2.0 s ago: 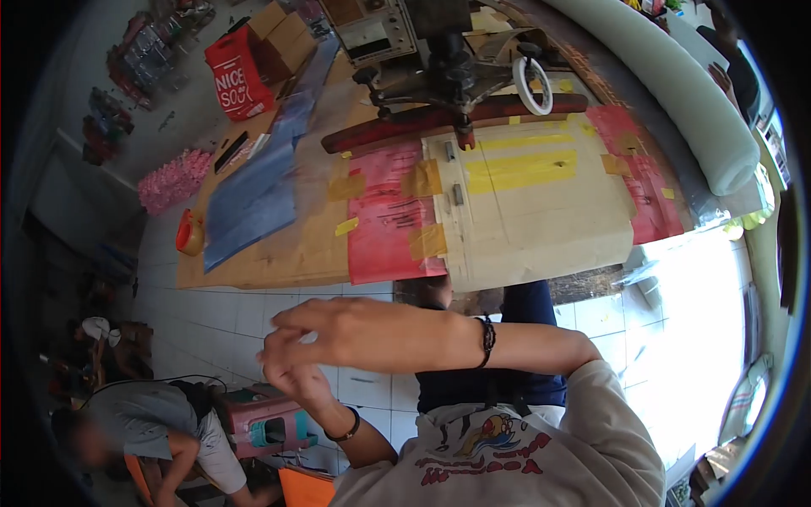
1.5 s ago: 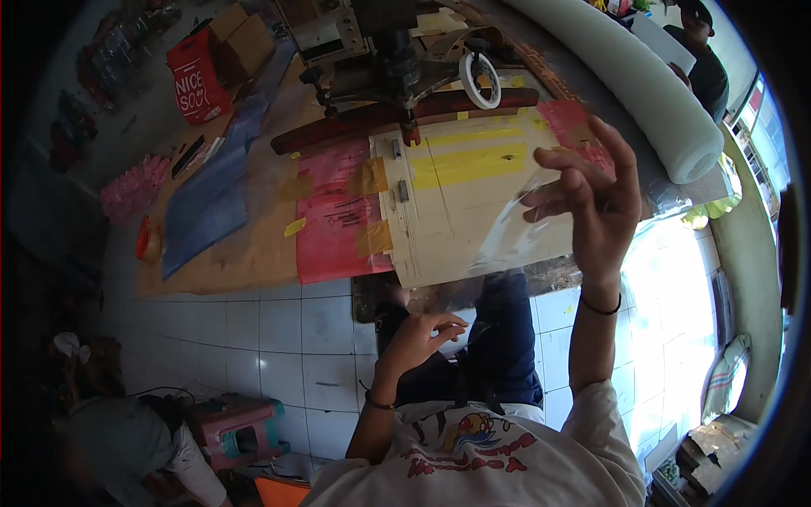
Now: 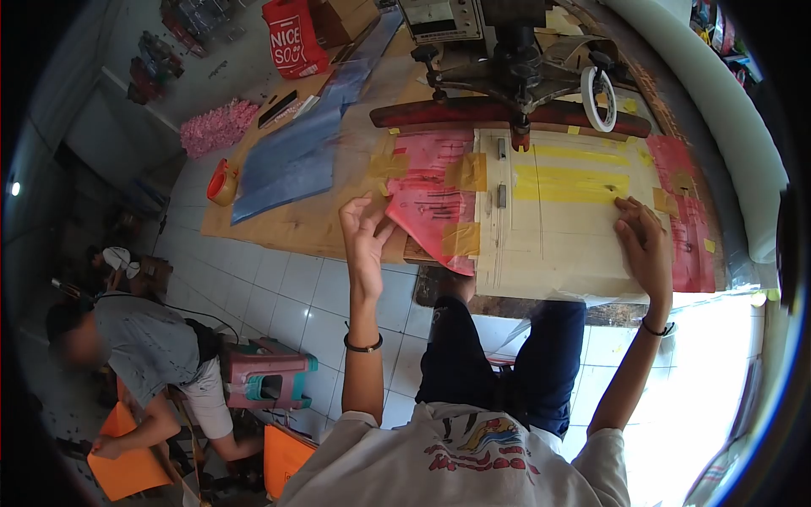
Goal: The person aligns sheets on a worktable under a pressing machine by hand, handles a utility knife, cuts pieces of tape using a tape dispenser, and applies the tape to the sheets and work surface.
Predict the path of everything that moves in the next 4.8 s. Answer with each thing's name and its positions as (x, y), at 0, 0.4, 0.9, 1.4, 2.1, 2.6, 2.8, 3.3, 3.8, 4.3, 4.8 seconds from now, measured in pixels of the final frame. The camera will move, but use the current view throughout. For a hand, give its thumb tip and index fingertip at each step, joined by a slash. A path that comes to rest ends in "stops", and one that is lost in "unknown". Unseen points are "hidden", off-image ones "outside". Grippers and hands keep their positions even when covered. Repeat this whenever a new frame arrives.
left hand: (374, 219)/(362, 195) (394, 212)/(378, 178) (463, 226)/(453, 187) (492, 238)/(478, 181) (470, 224)/(465, 184) (487, 221)/(483, 175) (485, 221)/(482, 176) (478, 249)/(465, 191) (474, 262)/(458, 200) unknown
right hand: (623, 222)/(625, 223) (623, 222)/(626, 221) (621, 226)/(624, 221) (620, 226)/(621, 208) (621, 226)/(624, 207) (619, 228)/(622, 207) (616, 232)/(622, 228) (619, 228)/(621, 205) (615, 229)/(621, 226) stops

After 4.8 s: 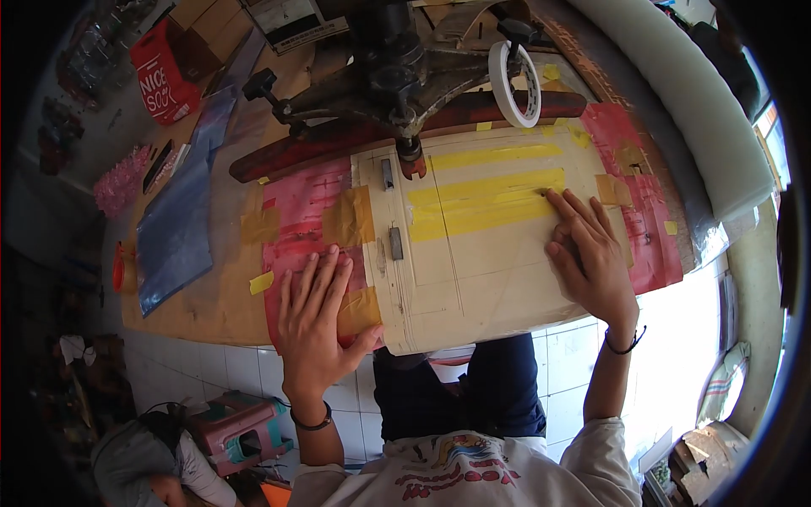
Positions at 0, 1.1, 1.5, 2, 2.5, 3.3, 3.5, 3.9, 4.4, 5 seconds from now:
clear plastic sheet: (490, 276) (490, 253) (480, 252) (481, 245) (480, 238) (480, 232) stops
left hand: (380, 327)/(344, 258) (415, 307)/(368, 252) (417, 297)/(377, 241) (416, 298)/(378, 243) (413, 305)/(375, 251) unknown
right hand: (556, 245)/(565, 240) (515, 172)/(521, 147) (513, 182)/(513, 146) (505, 180)/(517, 167) (504, 176)/(499, 155) stops

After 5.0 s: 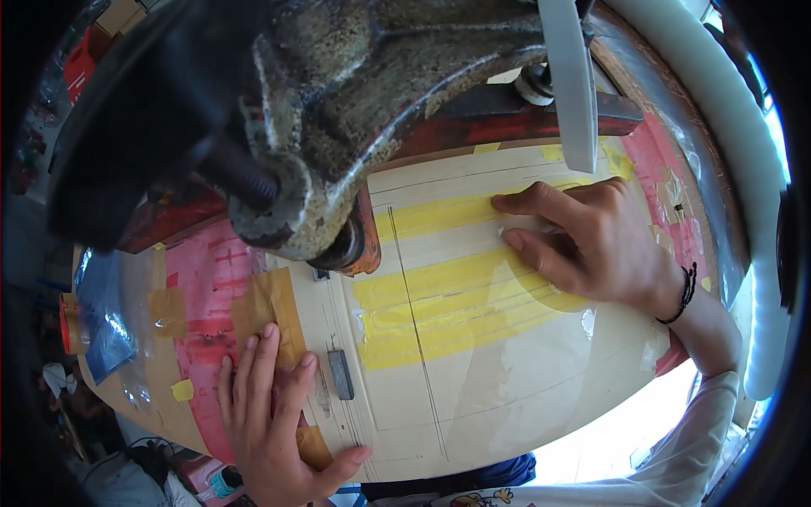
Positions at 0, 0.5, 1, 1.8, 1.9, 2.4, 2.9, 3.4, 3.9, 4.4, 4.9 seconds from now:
left hand: (373, 449)/(297, 357) (374, 447)/(308, 351) (374, 451)/(296, 357) (377, 442)/(302, 354) (375, 440)/(303, 352) (355, 449)/(286, 357) (344, 450)/(288, 360) (336, 359)/(302, 255) (332, 361)/(302, 251) stops

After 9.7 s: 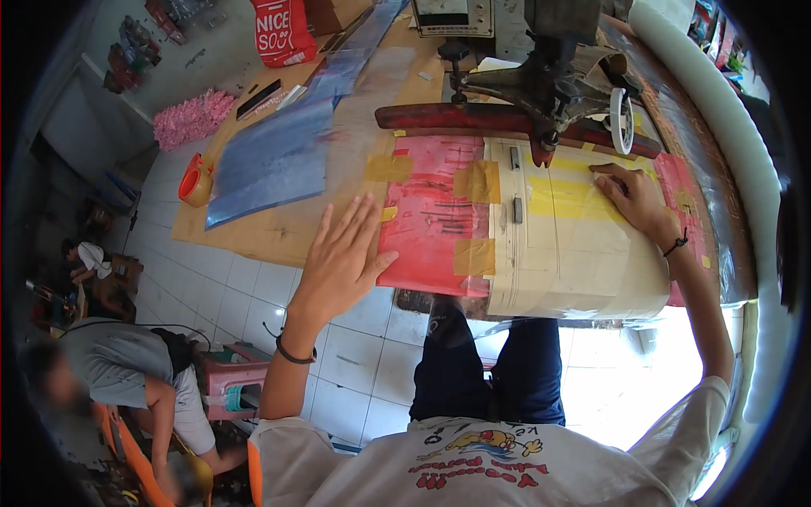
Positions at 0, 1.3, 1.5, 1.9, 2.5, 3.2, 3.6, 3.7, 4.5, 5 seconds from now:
red tape dispenser with brown tape roll: (195, 180) (193, 190) (182, 188) (225, 175) (229, 173) (229, 173) (237, 167) (230, 159) (560, 313) (600, 360)
clear plastic sheet: (577, 234) (586, 241) (591, 243) (593, 260) (592, 413) (544, 381) stops
left hand: (394, 253)/(382, 200) (195, 192)/(187, 193) (190, 196)/(179, 196) (227, 196)/(215, 191) (363, 298)/(341, 220) (251, 246)/(247, 231) (218, 171)/(221, 176) (213, 178)/(222, 180) (523, 386)/(520, 375) (502, 294)/(483, 240)
right hand: (602, 182)/(598, 170) (602, 182)/(611, 185) (603, 191)/(612, 189) (619, 205)/(621, 207) unknown

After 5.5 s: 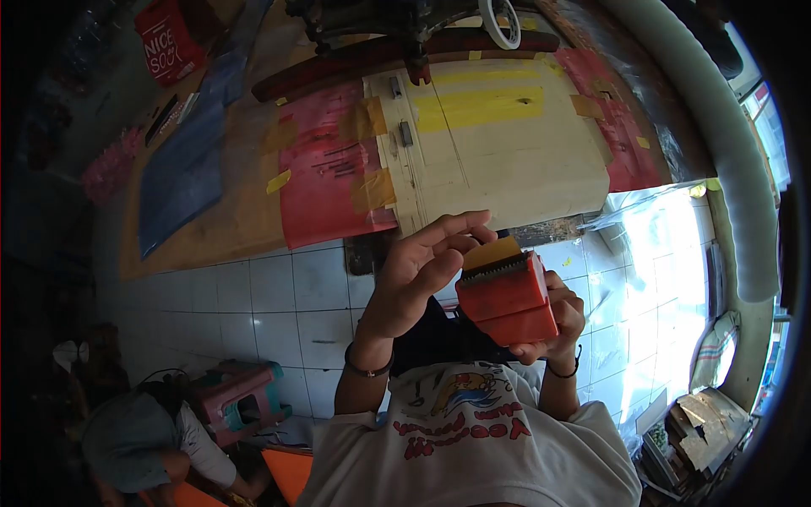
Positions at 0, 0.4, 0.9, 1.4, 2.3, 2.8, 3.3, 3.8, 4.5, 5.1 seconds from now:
red tape dispenser with brown tape roll: (506, 297) (505, 306) (510, 307) (531, 281) (636, 113) (667, 119) stops
piece of brown packing tape: (490, 252) (491, 267) (487, 259) (482, 239) (318, 180) (286, 224) (316, 256) (266, 178) (276, 180) (275, 180)
left hand: (458, 255)/(484, 222) (484, 266)/(486, 261) (469, 234)/(465, 231) (464, 229)/(454, 224) (278, 197)/(291, 184) (267, 237)/(270, 228) (299, 280)/(292, 262) (246, 184)/(247, 188) (261, 188)/(255, 191) (263, 188)/(254, 189)
right hand: (501, 349)/(527, 317) (503, 350)/(536, 330) (510, 353)/(539, 331) (542, 316)/(562, 292) (641, 138)/(663, 130) (669, 123)/(685, 119) (335, 265)/(331, 232) (272, 175)/(282, 161) (283, 176)/(298, 158) (278, 177)/(294, 164)

